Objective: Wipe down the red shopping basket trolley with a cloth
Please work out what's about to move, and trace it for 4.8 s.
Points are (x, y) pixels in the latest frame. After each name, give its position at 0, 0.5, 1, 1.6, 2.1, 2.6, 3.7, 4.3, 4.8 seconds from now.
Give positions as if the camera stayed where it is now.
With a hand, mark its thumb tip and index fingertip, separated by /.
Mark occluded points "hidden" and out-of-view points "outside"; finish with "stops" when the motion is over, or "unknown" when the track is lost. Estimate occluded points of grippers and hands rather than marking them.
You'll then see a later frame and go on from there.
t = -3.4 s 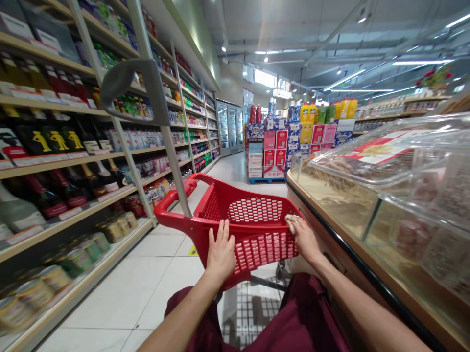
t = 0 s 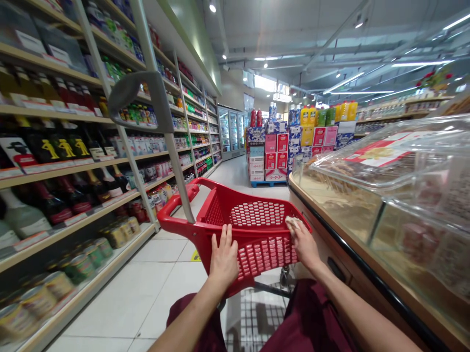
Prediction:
white cleaning cloth: (291, 225) (271, 227) (257, 224) (243, 237) (233, 239) (228, 233) (232, 231) (222, 231) (221, 230)
left hand: (233, 257)/(236, 245) (234, 258)/(237, 245) (236, 257)/(237, 241) (234, 230)/(238, 228) (223, 231)/(230, 225) (235, 240)/(230, 223) (224, 232)/(231, 225) (216, 230)/(224, 222) (217, 228)/(224, 222)
right hand: (288, 233)/(282, 221) (272, 235)/(265, 222) (255, 238)/(251, 223) (259, 236)/(259, 223) (264, 240)/(260, 232) (268, 240)/(264, 234) (269, 241)/(264, 234) stops

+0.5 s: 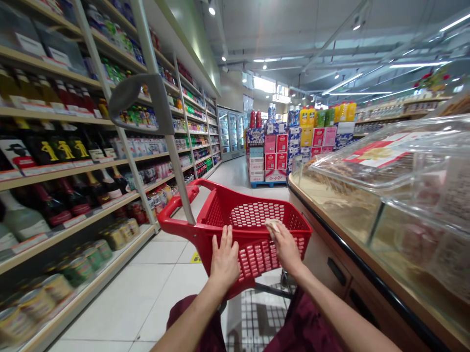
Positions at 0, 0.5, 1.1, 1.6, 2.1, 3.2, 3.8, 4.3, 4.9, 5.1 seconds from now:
white cleaning cloth: (271, 228) (257, 225) (244, 238) (233, 240) (229, 234) (233, 232) (223, 232) (221, 231) (222, 230) (241, 234)
left hand: (234, 259)/(237, 246) (236, 258)/(237, 242) (235, 231)/(238, 229) (223, 232)/(231, 226) (235, 241)/(231, 225) (224, 233)/(231, 226) (216, 231)/(225, 223) (217, 229)/(225, 223) (218, 229)/(224, 223) (230, 232)/(237, 226)
right hand: (273, 236)/(265, 223) (256, 239)/(251, 224) (260, 237)/(259, 224) (264, 241)/(260, 233) (268, 241)/(265, 235) (269, 242)/(265, 235) (271, 241)/(266, 235) (272, 240)/(267, 235) stops

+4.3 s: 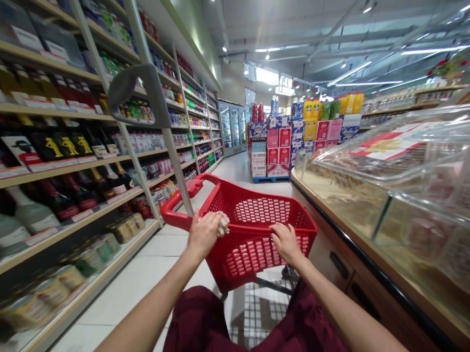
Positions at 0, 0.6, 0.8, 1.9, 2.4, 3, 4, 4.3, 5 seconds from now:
white cleaning cloth: (222, 225) (223, 224) (243, 228) (231, 224) (235, 226) (245, 225) (283, 225) (294, 224) (292, 222)
left hand: (219, 223)/(226, 217) (219, 223)/(226, 217) (231, 226)/(239, 221) (225, 227)/(233, 219) (229, 235)/(228, 218) (229, 237)/(231, 219) (229, 238)/(233, 219) (222, 238)/(226, 219) (224, 240)/(228, 219)
right hand: (273, 234)/(268, 229) (276, 233)/(270, 229) (277, 233)/(271, 229) (278, 234)/(272, 229) (236, 230)/(234, 218) (254, 232)/(248, 222) (296, 233)/(289, 222) (298, 234)/(293, 222) (291, 233)/(285, 222)

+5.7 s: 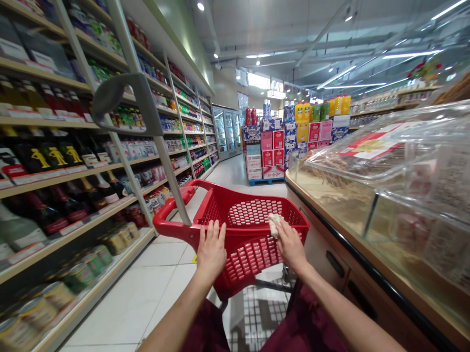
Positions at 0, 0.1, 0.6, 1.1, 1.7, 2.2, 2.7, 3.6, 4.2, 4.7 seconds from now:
white cleaning cloth: (274, 225) (298, 223) (291, 223) (273, 227) (303, 228) (283, 227) (276, 230) (261, 231) (265, 246) (272, 248)
left hand: (222, 247)/(223, 224) (224, 247)/(224, 224) (232, 249)/(230, 227) (234, 251)/(233, 228) (233, 251)/(233, 228) (234, 251)/(234, 228) (233, 251)/(234, 229) (233, 253)/(234, 229) (252, 249)/(249, 239) (266, 264)/(269, 249)
right hand: (284, 238)/(279, 226) (296, 235)/(294, 225) (289, 237)/(287, 225) (285, 232)/(274, 220) (303, 238)/(295, 222) (289, 236)/(279, 223) (284, 237)/(274, 224) (271, 239)/(260, 225) (271, 241)/(268, 229) (282, 257)/(271, 242)

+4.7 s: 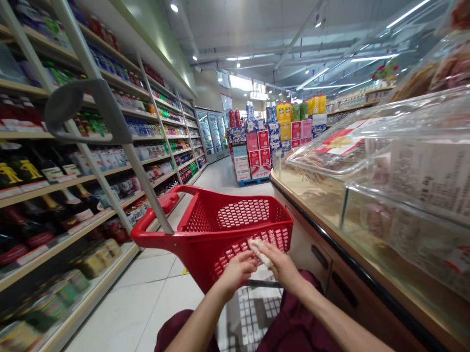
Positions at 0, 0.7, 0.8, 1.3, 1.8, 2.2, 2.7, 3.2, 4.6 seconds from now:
white cleaning cloth: (258, 250) (281, 235) (281, 248) (261, 252) (245, 243) (240, 250) (229, 239) (214, 248) (238, 258)
left hand: (252, 268)/(255, 252) (219, 254)/(217, 230) (217, 255)/(217, 231) (216, 255)/(217, 232) (217, 256)/(218, 233) (219, 257)/(218, 233) (216, 255)/(215, 233) (164, 252)/(164, 229) (202, 251)/(205, 230)
right hand: (269, 257)/(257, 244) (289, 245)/(279, 233) (290, 252)/(277, 242) (270, 256)/(256, 244) (256, 252)/(243, 239) (251, 259)/(237, 246) (242, 252)/(228, 241) (223, 258)/(210, 251) (246, 259)/(232, 250)

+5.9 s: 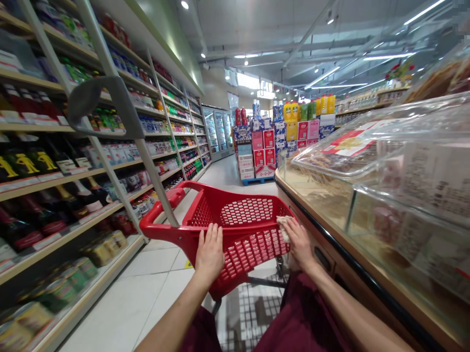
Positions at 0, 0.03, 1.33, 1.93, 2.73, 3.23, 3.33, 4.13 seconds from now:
white cleaning cloth: (283, 229) (284, 228) (283, 227) (263, 234) (256, 235) (241, 238) (240, 237) (235, 238)
right hand: (295, 245)/(282, 230) (296, 246)/(283, 231) (286, 233)/(276, 221) (278, 243)/(264, 228) (268, 244)/(256, 229) (256, 246)/(243, 232) (255, 246)/(242, 233) (249, 246)/(236, 234)

